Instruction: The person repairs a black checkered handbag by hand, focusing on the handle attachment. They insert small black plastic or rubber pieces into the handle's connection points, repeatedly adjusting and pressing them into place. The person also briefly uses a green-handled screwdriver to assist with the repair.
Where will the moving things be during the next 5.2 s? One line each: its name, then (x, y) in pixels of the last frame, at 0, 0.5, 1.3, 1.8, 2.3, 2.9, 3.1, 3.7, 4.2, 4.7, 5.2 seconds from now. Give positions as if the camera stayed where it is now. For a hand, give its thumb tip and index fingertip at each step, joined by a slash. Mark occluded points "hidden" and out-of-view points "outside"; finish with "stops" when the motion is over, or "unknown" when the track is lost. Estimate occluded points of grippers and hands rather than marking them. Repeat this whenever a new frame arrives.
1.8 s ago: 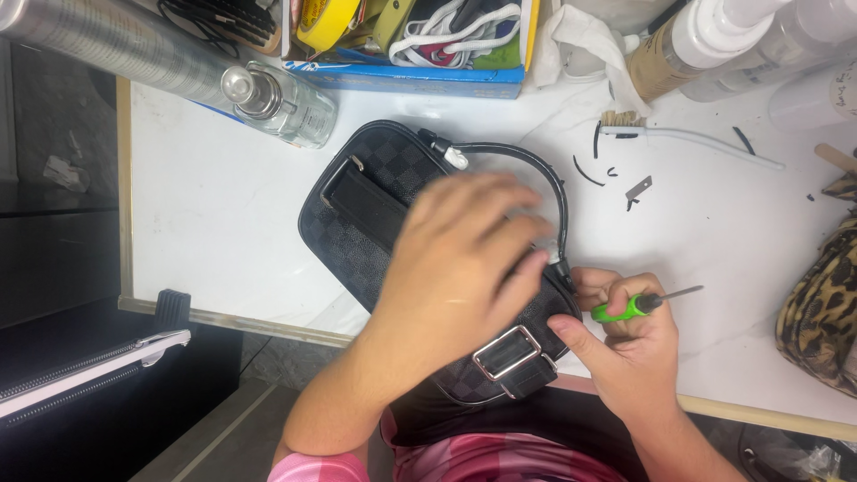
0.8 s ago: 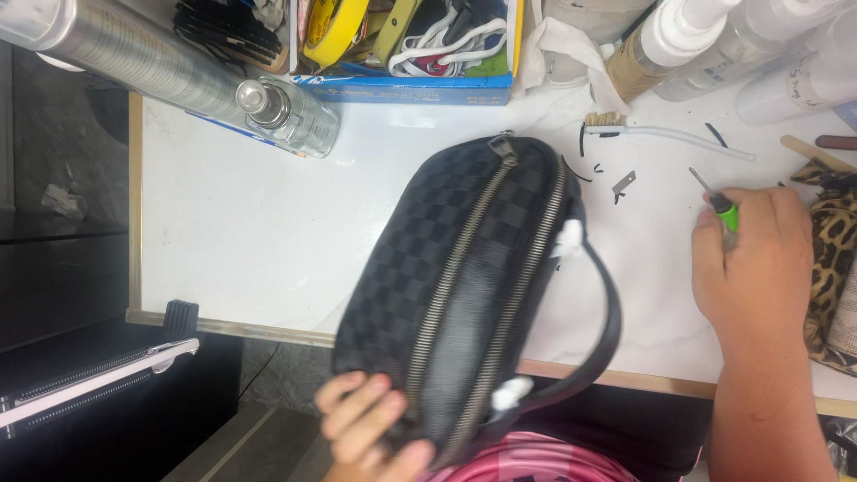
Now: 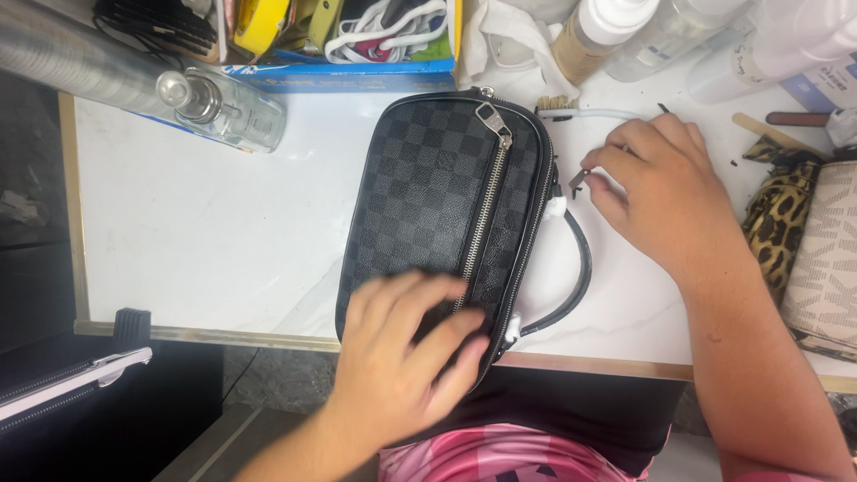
black checkered handbag: (445, 241) (426, 248) (380, 261) (376, 260) (366, 253) (377, 264) stops
small metal blade: (578, 178) (573, 157) (531, 178) (473, 165) (484, 168) (462, 188) (462, 189) (453, 188) (453, 195) stops
left hand: (482, 345)/(474, 315) (533, 222)/(547, 183) (472, 201)/(502, 170) (491, 224)/(512, 170) (499, 198)/(485, 193) (491, 216)/(503, 206) (490, 211)/(501, 211) stops
right hand: (593, 184)/(592, 169) (592, 164)/(599, 162) (578, 196)/(581, 184) (530, 191)/(533, 177) (541, 204)/(546, 189) (525, 230)/(519, 208) (528, 226)/(522, 207) (518, 220)/(514, 206) (517, 226)/(511, 212) stops

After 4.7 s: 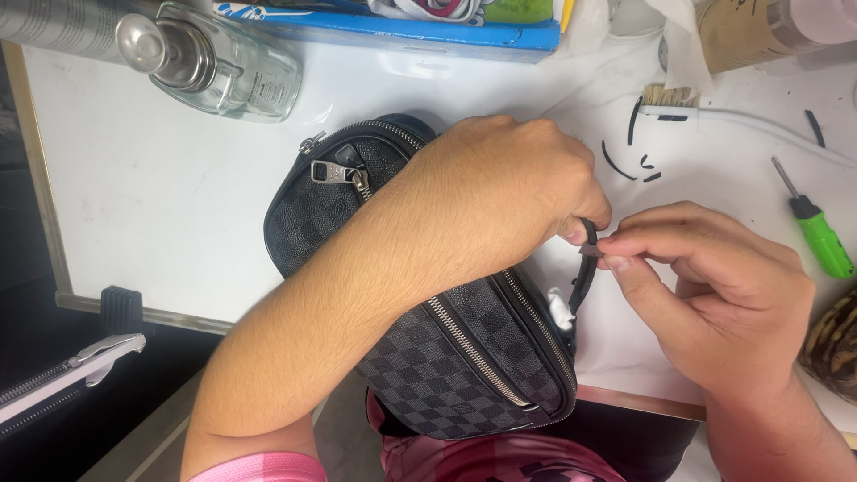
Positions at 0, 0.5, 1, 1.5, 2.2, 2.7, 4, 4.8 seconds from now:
black checkered handbag: (423, 284) (421, 284) (422, 284) (426, 272) (425, 266) stops
small metal blade: (591, 250) (586, 256) (587, 257) (595, 259) (635, 261) (599, 307) (594, 301) (596, 264)
left hand: (586, 228)/(584, 231) (582, 225)/(583, 231) (583, 231)/(587, 231) (576, 204)/(595, 180) (553, 285)/(587, 186) (577, 283)/(612, 239) (579, 280)/(563, 253) (570, 280)/(580, 225)
right hand: (613, 252)/(612, 236) (611, 257)/(609, 241) (610, 257)/(608, 242) (617, 267)/(616, 249) (656, 264)/(640, 252) (622, 312)/(602, 303) (621, 309)/(599, 304) (621, 275)/(620, 259)

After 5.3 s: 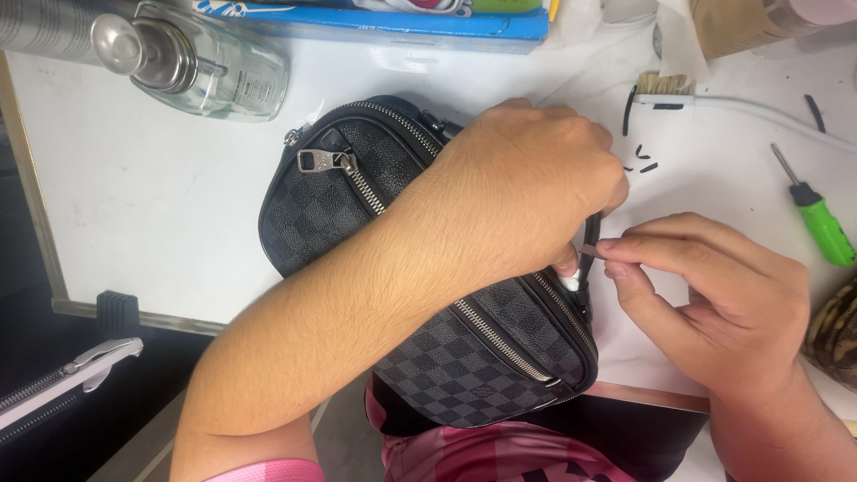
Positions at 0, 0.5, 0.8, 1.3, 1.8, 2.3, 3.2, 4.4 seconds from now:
small metal blade: (592, 250) (591, 251) (589, 250) (587, 252) (587, 256) (586, 258) (584, 265) (652, 257)
right hand: (608, 257)/(616, 238) (608, 252)/(619, 244) (606, 256)/(613, 244) (606, 262)/(609, 246) (606, 267)/(609, 251) (605, 270)/(607, 253) (604, 279)/(600, 259) (683, 265)/(690, 247)

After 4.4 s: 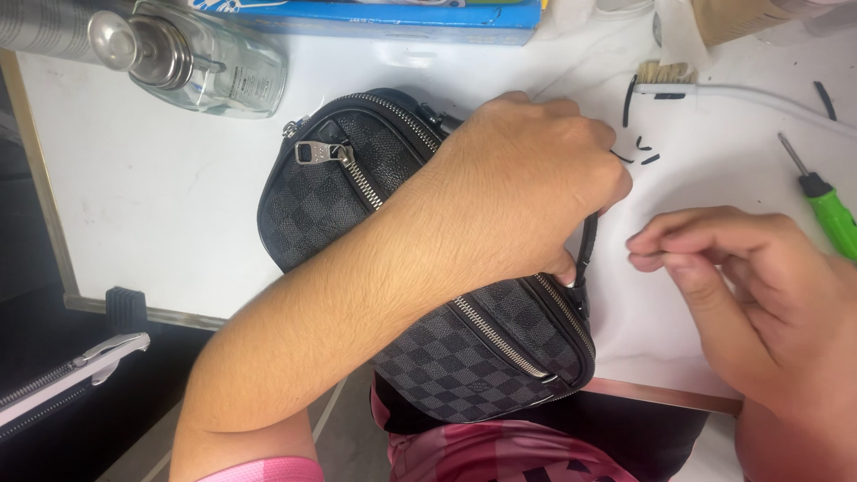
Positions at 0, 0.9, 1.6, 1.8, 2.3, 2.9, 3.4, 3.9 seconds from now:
small metal blade: (651, 254) (595, 274) (585, 294) (584, 294) (584, 290) stops
left hand: (559, 275)/(578, 204) (567, 273)/(593, 198) (564, 261)/(590, 218) (565, 262)/(588, 218) (577, 251)/(594, 219) (579, 248)/(586, 221) stops
right hand: (682, 262)/(689, 244) (619, 280)/(618, 266) (598, 285)/(615, 285) (598, 284)/(614, 287) (596, 280)/(618, 293) (595, 285)/(622, 298) stops

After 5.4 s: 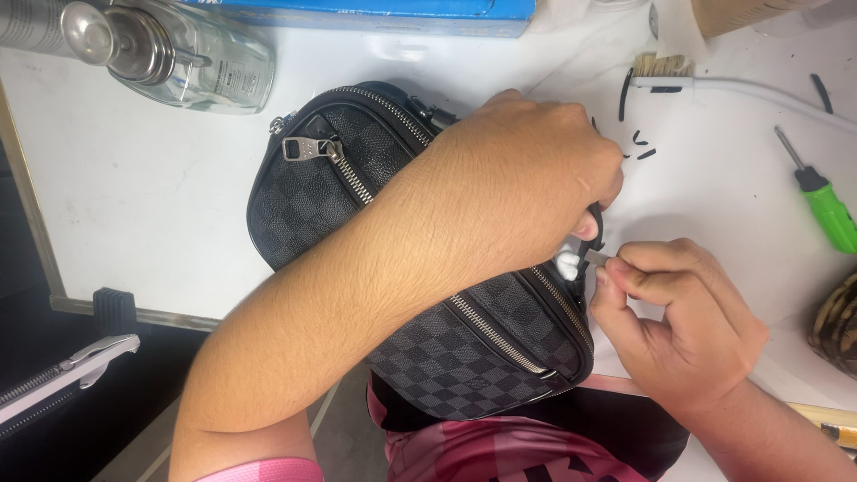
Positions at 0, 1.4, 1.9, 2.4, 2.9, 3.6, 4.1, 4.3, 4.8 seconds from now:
small metal blade: (596, 257) (636, 267) (585, 289) (583, 285) (583, 280) (585, 275) stops
left hand: (598, 226)/(583, 206) (654, 246)/(617, 212) (600, 232)/(583, 213) (602, 225)/(578, 214) (599, 223)/(578, 213) (602, 219)/(577, 211) (601, 214)/(577, 211) (599, 212)/(577, 208) (599, 208)/(592, 211)
right hand: (603, 259)/(630, 276) (653, 267)/(670, 251) (602, 275)/(619, 284) (594, 273)/(616, 283) (591, 274)/(617, 284) (596, 267)/(623, 279) stops

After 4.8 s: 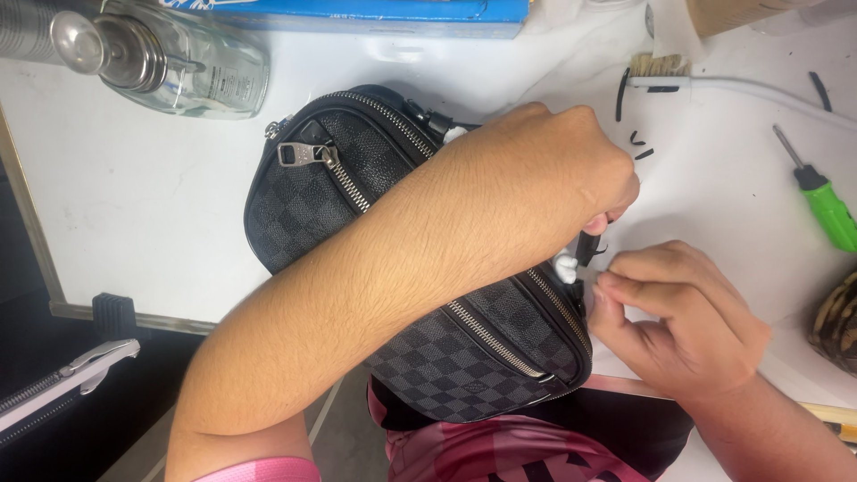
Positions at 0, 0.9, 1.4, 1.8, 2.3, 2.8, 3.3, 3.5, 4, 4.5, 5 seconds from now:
small metal blade: (587, 274) (584, 275) (585, 272) (586, 266) (585, 265) (591, 254) (586, 267) stops

